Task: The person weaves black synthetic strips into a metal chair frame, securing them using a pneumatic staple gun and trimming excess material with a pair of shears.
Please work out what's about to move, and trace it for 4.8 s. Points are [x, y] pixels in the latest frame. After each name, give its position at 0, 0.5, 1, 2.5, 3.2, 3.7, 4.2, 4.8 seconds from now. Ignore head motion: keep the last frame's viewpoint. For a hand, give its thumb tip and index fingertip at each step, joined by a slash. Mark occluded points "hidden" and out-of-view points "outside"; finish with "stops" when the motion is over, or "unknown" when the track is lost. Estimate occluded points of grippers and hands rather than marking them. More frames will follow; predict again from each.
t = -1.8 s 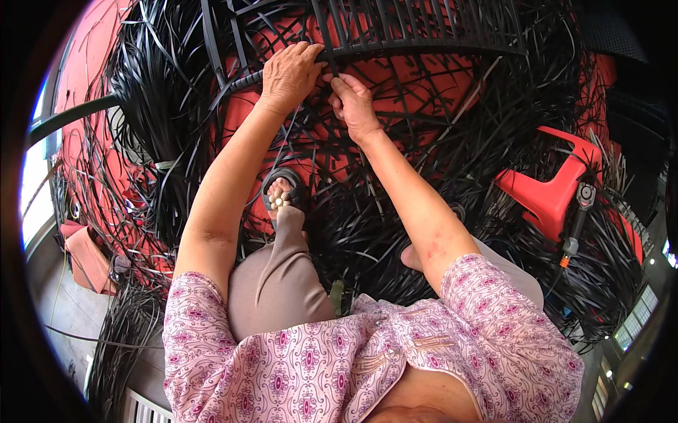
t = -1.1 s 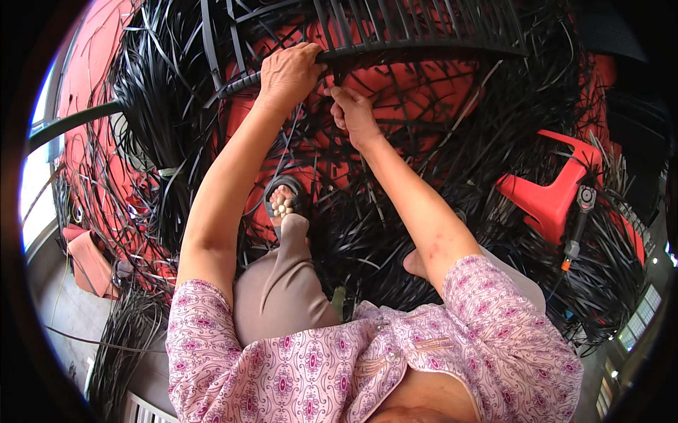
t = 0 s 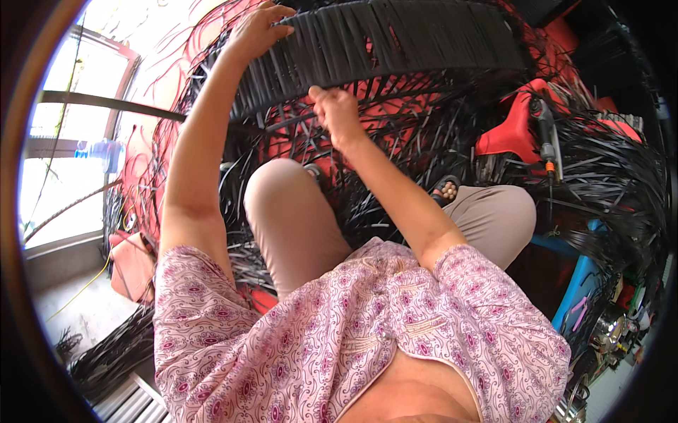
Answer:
black metal chair frame with woven strips: [376, 58] [346, 45] [345, 47] [332, 39] [330, 40] [330, 59] [333, 68] [329, 71]
black synthetic strip: [315, 86] [313, 76] [312, 76] [320, 62] [319, 65] [323, 91] [329, 90] [327, 84]
left hand: [288, 30]/[291, 13] [291, 70]/[288, 49] [292, 71]/[291, 49] [280, 2]/outside [314, 63]/[307, 58] [325, 95]/[313, 95] [318, 92]/[320, 93] [326, 85]/[323, 87]
right hand: [315, 86]/[319, 101] [317, 88]/[310, 91] [313, 86]/[307, 90] [320, 67]/[320, 71] [319, 66]/[318, 75] [325, 99]/[327, 110] [326, 96]/[324, 95] [331, 96]/[333, 87]

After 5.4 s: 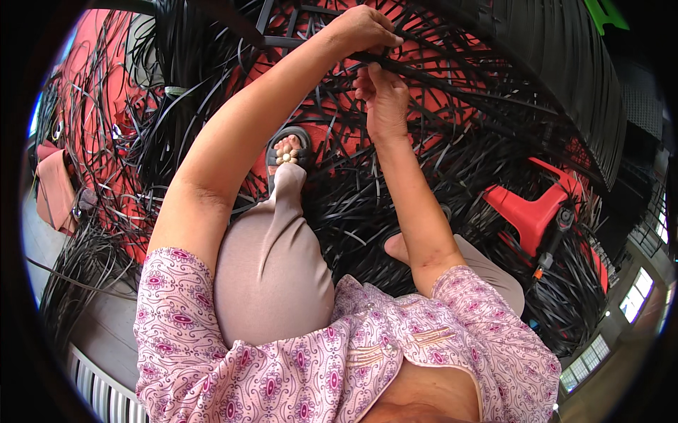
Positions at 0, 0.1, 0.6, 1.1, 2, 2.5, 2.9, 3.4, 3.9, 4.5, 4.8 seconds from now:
black metal chair frame with woven strips: [434, 42] [433, 42] [432, 42] [434, 59] stops
black synthetic strip: [388, 55] [387, 55] [384, 60] [367, 101] [380, 51] [367, 95] [362, 80] [364, 60] [371, 42] [363, 70] [359, 66]
left hand: [397, 43]/[385, 44] [401, 42]/[389, 43] [394, 54]/[393, 48] [362, 100]/[375, 90] [371, 53]/[373, 51] [363, 87]/[377, 77] [348, 98]/[363, 89] [367, 47]/[359, 46] [372, 58]/[362, 52] [347, 70]/[378, 56] [356, 63]/[365, 44]
right hand: [374, 64]/[367, 73] [378, 64]/[369, 73] [378, 62]/[366, 72] [380, 76]/[368, 73] [379, 39]/[377, 32] [387, 78]/[373, 76] [367, 70]/[358, 72] [358, 73]/[354, 73] [368, 46]/[367, 37] [365, 75]/[353, 80] [360, 71]/[355, 74]

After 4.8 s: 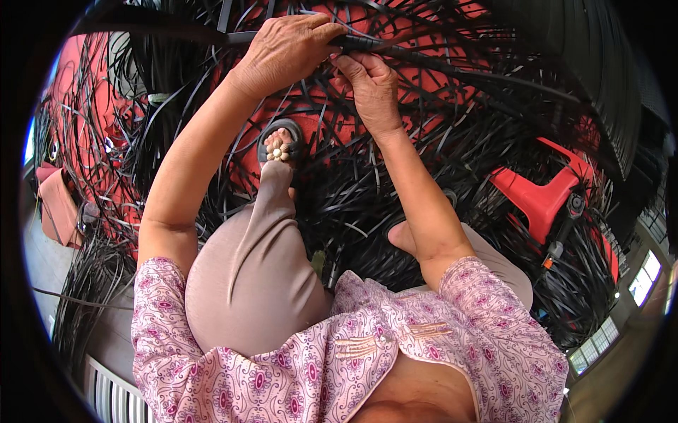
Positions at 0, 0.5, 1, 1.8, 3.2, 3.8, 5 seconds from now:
black metal chair frame with woven strips: [413, 32] outside [395, 14] [405, 31] [414, 34] [409, 33] [394, 40]
gray pneumatic staple gun: [569, 218] [569, 218] [569, 218] [569, 218] [568, 212] [615, 196] [448, 68]
black synthetic strip: [339, 51] outside [377, 24] [389, 35] [383, 27] [390, 29] [395, 33]
left hand: [335, 48]/[343, 26] outside [374, 26]/[376, 24] [388, 32]/[382, 40] [395, 33]/[366, 33] [397, 36]/[370, 36] [396, 40]/[379, 40]
right hand: [341, 57]/[335, 61] [422, 5]/[404, 10] [387, 21]/[380, 27] [395, 38]/[389, 43] [555, 223]/[569, 222] [598, 192]/[602, 187] [439, 94]/[443, 91]

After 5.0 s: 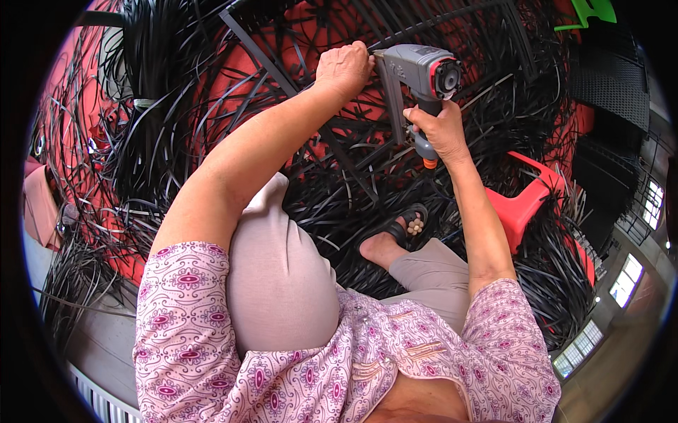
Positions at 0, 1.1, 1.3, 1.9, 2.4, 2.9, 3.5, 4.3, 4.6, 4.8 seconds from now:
black metal chair frame with woven strips: [371, 58] [377, 56] [402, 63] [474, 108] [472, 123] [438, 68] stops
gray pneumatic staple gun: [417, 87] [462, 95] [549, 164] [540, 222] [538, 229] stops
purple-handled shears: hidden hidden hidden hidden [481, 373] [480, 352] [529, 403] [526, 125] [442, 64] [416, 55]
black synthetic strip: [372, 52] [368, 50] [373, 50] hidden hidden hidden hidden [389, 60] [376, 53] [373, 47]
left hand: [372, 59]/[356, 58] [375, 59]/[352, 57] [374, 67]/[354, 53] [361, 40]/[351, 36] [305, 50]/[297, 39] [192, 190]/[191, 184] outside/[428, 419] [379, 64]/[352, 39] [384, 65]/[370, 47] [369, 42]/[363, 41]
right hand: [409, 111]/[413, 108] [451, 117]/[457, 108] [541, 168]/[540, 160] [527, 223]/[539, 229] [498, 342]/[505, 346] [480, 352]/[482, 350] [523, 387]/[535, 374] [481, 120]/[509, 83] [433, 76]/[448, 47] [412, 66]/[424, 41]

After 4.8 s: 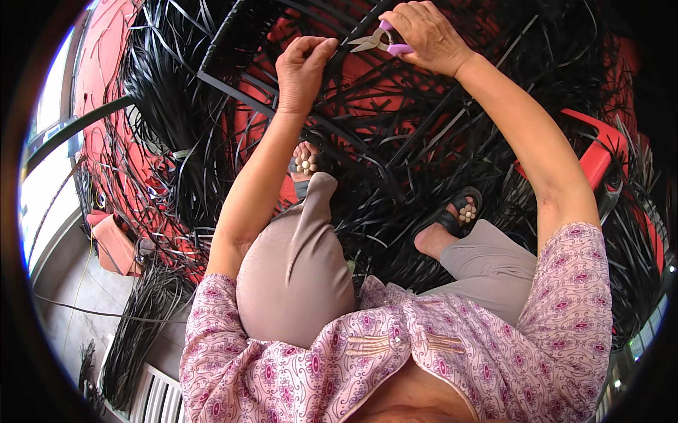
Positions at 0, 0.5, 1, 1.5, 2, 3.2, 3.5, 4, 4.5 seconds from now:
black metal chair frame with woven strips: [344, 58] [344, 58] [344, 58] [344, 58] [344, 58] [354, 60] outside [348, 165] [415, 306]
purple-handled shears: [379, 40] [366, 40] [412, 35] [591, 340] hidden hidden hidden hidden hidden
left hand: [336, 43]/[332, 44] [336, 39]/[333, 41] [285, 20]/[279, 14] [334, 49]/[313, 39] [255, 165]/[253, 161] [204, 97]/[228, 121] [75, 61]/[116, 54] [99, 63]/[127, 40] [312, 189]/[323, 103]
right hand: [394, 50]/[390, 18] [378, 43]/[373, 19] [416, 51]/outside [590, 323]/[601, 338] [563, 355]/[553, 365] [516, 15]/[493, 21] outside [579, 112]/[579, 119] [564, 90]/[557, 104]

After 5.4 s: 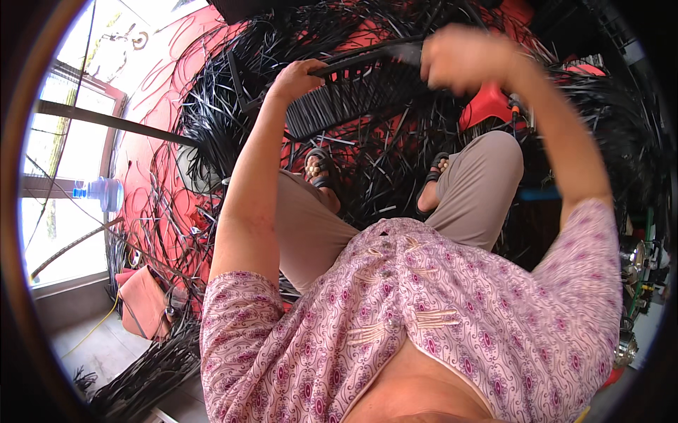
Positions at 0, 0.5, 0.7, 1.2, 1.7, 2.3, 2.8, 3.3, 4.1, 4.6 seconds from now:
black metal chair frame with woven strips: [355, 85] [378, 80] [378, 82] [379, 87] [376, 85] [376, 86] [381, 85] [388, 90] [370, 88] [371, 61]
long black synthetic strip: [405, 53] [380, 65] [371, 70] [353, 81] [344, 96] [341, 92] [357, 106] [356, 109] [339, 51] [648, 155]
left hand: [331, 79]/[335, 64] [338, 87]/[339, 70] [339, 85]/[340, 69] [336, 87]/[347, 68] [337, 89]/[336, 78] [336, 91]/[332, 83] [352, 104]/[347, 110] [357, 124]/[355, 120] [336, 83]/[336, 68] [315, 42]/[315, 30]
right hand: [430, 112]/[420, 105] outside outside [356, 89]/[356, 75] [345, 109]/[346, 100] [338, 104]/[338, 96] [360, 110]/[352, 107] [353, 103]/[362, 108] [340, 51]/[332, 52] unknown

